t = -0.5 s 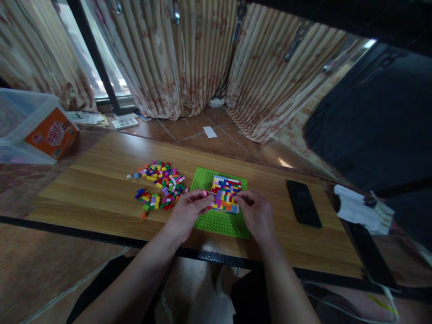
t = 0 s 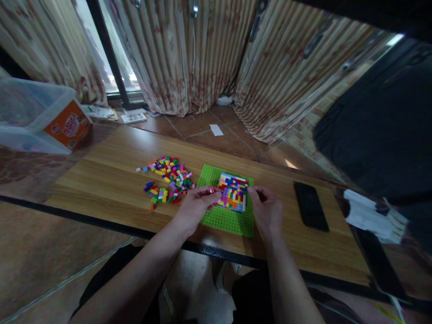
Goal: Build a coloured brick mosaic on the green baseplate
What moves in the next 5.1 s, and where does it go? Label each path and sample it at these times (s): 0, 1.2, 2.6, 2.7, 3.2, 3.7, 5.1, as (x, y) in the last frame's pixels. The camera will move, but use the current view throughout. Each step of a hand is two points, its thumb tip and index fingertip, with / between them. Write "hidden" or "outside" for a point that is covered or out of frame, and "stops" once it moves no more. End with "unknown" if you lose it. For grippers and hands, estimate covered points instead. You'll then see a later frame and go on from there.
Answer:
small pink brick: (212, 190) (228, 196) (244, 195) (244, 196) hidden hidden hidden
left hand: (226, 194)/(221, 197) (232, 199)/(227, 204) (223, 195)/(222, 197) (223, 195)/(222, 197) (222, 195)/(220, 197) (222, 194)/(220, 197) (230, 195)/(228, 198)
right hand: (249, 188)/(248, 192) (231, 198)/(226, 195) (244, 194)/(243, 197) (244, 194)/(244, 197) (244, 185)/(247, 186) (240, 187)/(244, 187) (234, 199)/(227, 199)

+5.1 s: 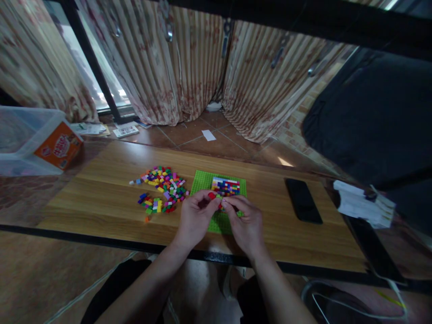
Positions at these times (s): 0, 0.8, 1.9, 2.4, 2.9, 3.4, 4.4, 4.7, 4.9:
left hand: (221, 199)/(219, 202) (216, 194)/(212, 193) (215, 195)/(211, 195) (216, 197)/(213, 195) (221, 202)/(220, 195) (222, 203)/(220, 198) (237, 219)/(239, 200) (239, 221)/(245, 205) (237, 221)/(243, 204)
right hand: (225, 202)/(219, 203) (240, 198)/(238, 199) (237, 191)/(236, 193) (235, 192)/(235, 193) (230, 199)/(224, 197) (232, 198)/(226, 199) (237, 198)/(237, 200) stops

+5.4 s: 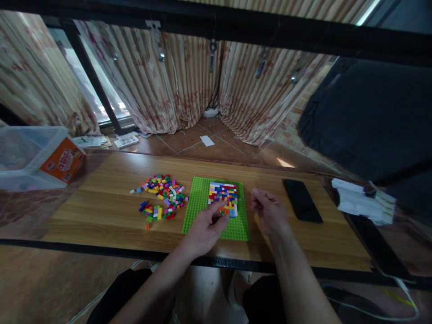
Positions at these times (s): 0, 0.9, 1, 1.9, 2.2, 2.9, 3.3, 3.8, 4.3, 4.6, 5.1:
long red brick: hidden (119, 218) (123, 215) (146, 204) (148, 205) (153, 208) stops
small yellow brick: hidden hidden hidden hidden hidden (197, 211) (242, 204) (236, 204) stops
left hand: (229, 218)/(230, 203) (117, 206)/(129, 197) (125, 210)/(132, 203) (150, 206)/(155, 200) (157, 200)/(163, 195) (197, 212)/(196, 211) (215, 206)/(213, 205) (214, 203)/(213, 203) (215, 204)/(214, 203) (218, 203)/(216, 202) (221, 203)/(220, 202)
right hand: (252, 190)/(254, 198) (166, 225)/(165, 219) (160, 225)/(161, 216) (165, 210)/(166, 211) (166, 211)/(165, 211) (194, 214)/(194, 213) (240, 207)/(238, 201) (236, 206)/(235, 205) (235, 205)/(236, 203) (235, 204)/(236, 203) (239, 200)/(239, 200)

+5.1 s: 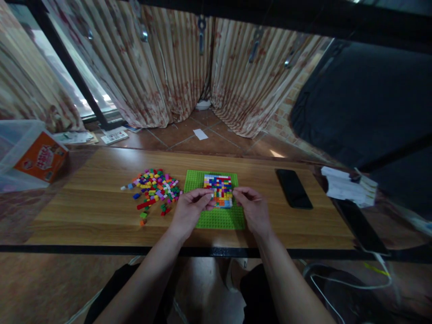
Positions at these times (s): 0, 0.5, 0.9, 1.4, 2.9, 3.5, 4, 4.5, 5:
left hand: (216, 195)/(215, 194) (225, 194)/(227, 195) (224, 193)/(230, 195) (224, 193)/(229, 188) (219, 198)/(225, 184) (222, 198)/(227, 184) stops
right hand: (233, 191)/(233, 191) (235, 188)/(234, 187) (236, 187)/(235, 187) (235, 188)/(234, 189) (232, 185)/(232, 183) (233, 185)/(230, 186) stops

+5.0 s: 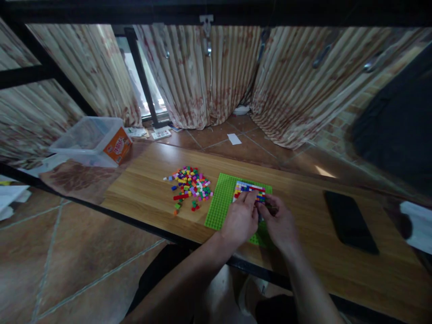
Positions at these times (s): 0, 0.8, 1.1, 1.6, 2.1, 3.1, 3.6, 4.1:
long red brick: (181, 196) (179, 197) (181, 194) (232, 201) (248, 202) stops
left hand: (254, 207)/(260, 193) (177, 201)/(179, 196) (177, 198)/(181, 199) (229, 204)/(233, 206) (247, 199)/(241, 214) (236, 196)/(232, 189) (238, 196)/(236, 192) (238, 197)/(238, 195)
right hand: (258, 202)/(260, 195) (266, 199)/(267, 197) (266, 198)/(265, 197) (268, 198)/(264, 195) (254, 207)/(249, 202) (257, 201)/(255, 199) (256, 201)/(258, 198) (256, 202)/(257, 195)

